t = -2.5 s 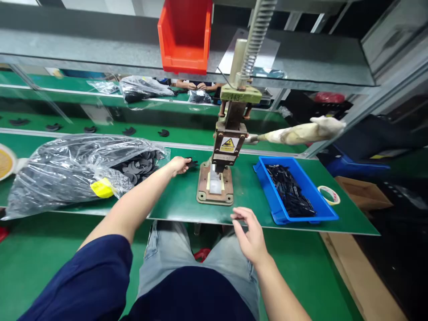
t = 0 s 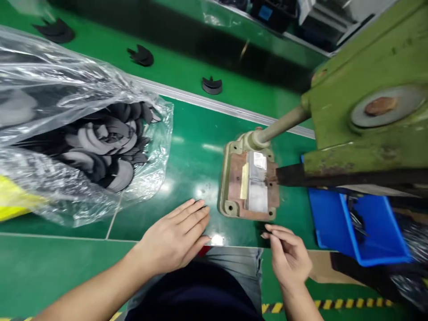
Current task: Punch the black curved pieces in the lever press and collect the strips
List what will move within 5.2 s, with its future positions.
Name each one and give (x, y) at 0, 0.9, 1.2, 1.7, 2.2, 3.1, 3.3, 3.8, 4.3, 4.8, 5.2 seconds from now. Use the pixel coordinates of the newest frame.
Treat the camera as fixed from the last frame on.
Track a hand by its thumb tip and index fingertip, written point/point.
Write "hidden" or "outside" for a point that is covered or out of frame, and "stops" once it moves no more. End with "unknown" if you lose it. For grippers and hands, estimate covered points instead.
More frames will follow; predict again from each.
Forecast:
thin black strip: (266, 231) (267, 292) outside outside (259, 234) (263, 185) stops
black curved piece: hidden hidden hidden hidden hidden hidden hidden (117, 212) (247, 261) (262, 206) (273, 229)
left hand: (206, 238)/(214, 219) (219, 309)/(230, 284) outside outside (261, 236)/(245, 216) (256, 188)/(257, 179) (229, 188)/(228, 176) (129, 186)/(117, 175) (189, 189)/(191, 183) (216, 161)/(214, 155) (221, 175)/(223, 161)
right hand: (272, 239)/(274, 235) (277, 300)/(281, 281) outside outside unknown

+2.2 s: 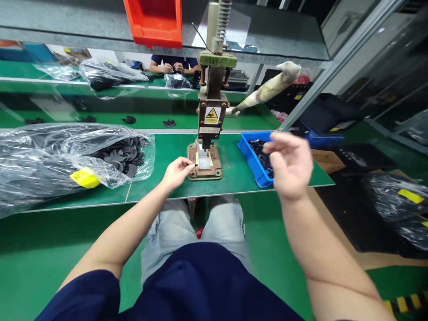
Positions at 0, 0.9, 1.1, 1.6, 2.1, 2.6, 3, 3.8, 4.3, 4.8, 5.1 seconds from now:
tape-wrapped press lever: (266, 90) (242, 142) (244, 142) (243, 141) (243, 141) (242, 142) (242, 142) (242, 142) stops
thin black strip: (197, 166) (203, 153) stops
black curved piece: hidden hidden hidden (134, 161) (174, 155) (185, 148) (187, 152) (203, 146) stops
left hand: (196, 165)/(192, 165) (200, 156)/(201, 153) (186, 158)/(185, 154) (136, 173)/(129, 168) (167, 164)/(167, 162) (179, 151)/(179, 150) (184, 158)/(184, 151) (205, 151)/(198, 153) (206, 155)/(201, 153) (148, 155)/(145, 151) (127, 157)/(113, 150)
right hand: (271, 152)/(274, 135) (237, 166)/(241, 169) (236, 166)/(240, 169) (237, 164)/(241, 169) stops

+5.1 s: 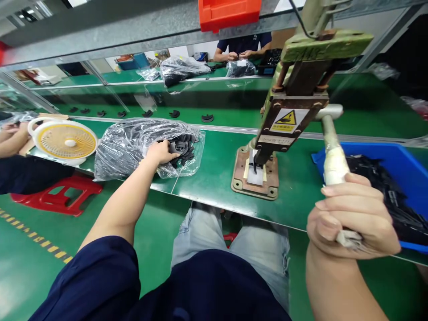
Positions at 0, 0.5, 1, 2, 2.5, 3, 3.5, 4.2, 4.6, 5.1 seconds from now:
tape-wrapped press lever: (336, 167) (335, 169) (335, 168) (335, 171) outside outside stops
thin black strip: (256, 164) (256, 164) (256, 164) (256, 164) (256, 166) (257, 194) (257, 199) (251, 205) (230, 173) hidden
black curved piece: (255, 165) (255, 165) (255, 165) (255, 165) (254, 165) (249, 194) (247, 201) (240, 203) (224, 174) (231, 118)
black curved piece: (173, 148) (201, 148) (244, 161) (247, 162) (244, 164) (239, 189) (238, 196) (239, 197) (223, 171) (231, 117)
left hand: (178, 154)/(169, 146) (202, 149)/(195, 154) (249, 162)/(241, 162) (253, 166)/(243, 163) (254, 164)/(243, 164) (254, 189)/(241, 188) (257, 195)/(241, 191) (246, 194)/(238, 185) (228, 168)/(219, 172) (231, 136)/(230, 138)

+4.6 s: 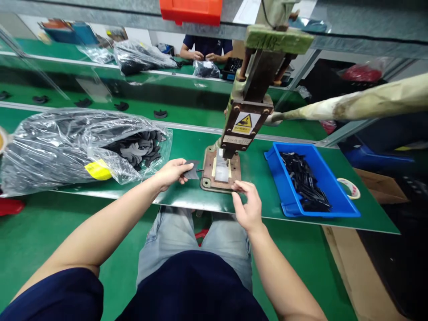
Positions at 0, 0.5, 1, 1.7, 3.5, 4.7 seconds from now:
tape-wrapped press lever: (354, 106) (354, 106) (354, 106) (354, 106) hidden (277, 158)
black curved piece: (192, 172) (181, 113) stops
black curved piece: (191, 169) (181, 113) stops
thin black strip: hidden hidden hidden (299, 180) (221, 163) (222, 163)
left hand: (197, 166)/(188, 170) (200, 134)/(198, 136) (198, 171)/(196, 166) (210, 180)/(208, 174) (213, 163)/(215, 162) (143, 151)/(139, 142)
right hand: (233, 196)/(235, 183) (294, 203)/(291, 196) unknown

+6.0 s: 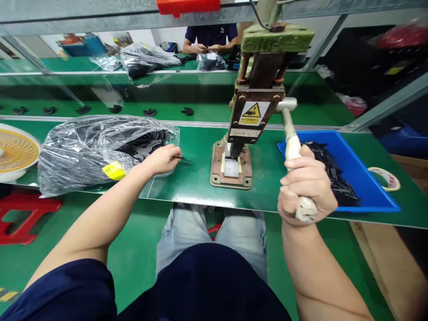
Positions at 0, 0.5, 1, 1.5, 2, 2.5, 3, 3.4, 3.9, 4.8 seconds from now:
tape-wrapped press lever: (294, 153) (300, 152) (305, 153) (300, 151) (292, 149) (291, 151) (290, 153) (291, 152) (323, 130) (406, 74)
thin black strip: (231, 158) (231, 158) (231, 158) (231, 158) (231, 158) (231, 158) (231, 158) (231, 158) (232, 158) (229, 186)
black curved piece: (184, 160) (210, 159) (229, 157) (229, 158) (229, 158) (229, 158) (229, 158) (229, 158) (230, 159) (219, 191)
black curved piece: hidden hidden hidden hidden (162, 146) (173, 139) (221, 155) (221, 156) (221, 157) (210, 186)
left hand: (178, 160)/(181, 158) (214, 160)/(206, 161) (234, 156)/(226, 156) (236, 157)/(231, 156) (166, 153)/(165, 145) (175, 146)/(173, 145) (228, 155)/(220, 157) (228, 157)/(220, 157) (229, 156)/(221, 158) (226, 184)/(213, 184)

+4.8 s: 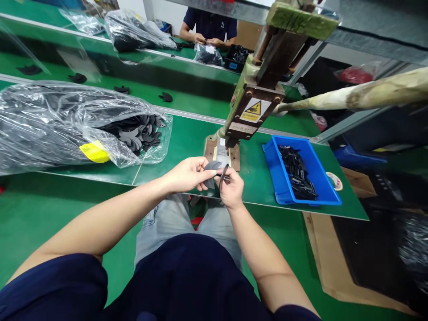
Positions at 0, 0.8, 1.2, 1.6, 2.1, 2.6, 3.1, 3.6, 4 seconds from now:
thin black strip: (224, 176) (220, 182) (222, 183) (198, 147) (205, 115) hidden hidden hidden hidden
black curved piece: (223, 176) (217, 181) (220, 181) (195, 148) (203, 116) (202, 102) hidden hidden hidden
black curved piece: (212, 172) (215, 176) (217, 177) (193, 145) (202, 115) (202, 102) hidden hidden hidden
thin black strip: hidden hidden hidden hidden hidden hidden (289, 179) (320, 169) (238, 183)
left hand: (222, 173)/(208, 173) (214, 174)/(206, 166) (215, 174)/(206, 166) (196, 145)/(189, 149) (204, 113)/(201, 117) (200, 127)/(196, 135) (199, 161)/(194, 167) (200, 153)/(199, 161) (235, 186)/(235, 177)

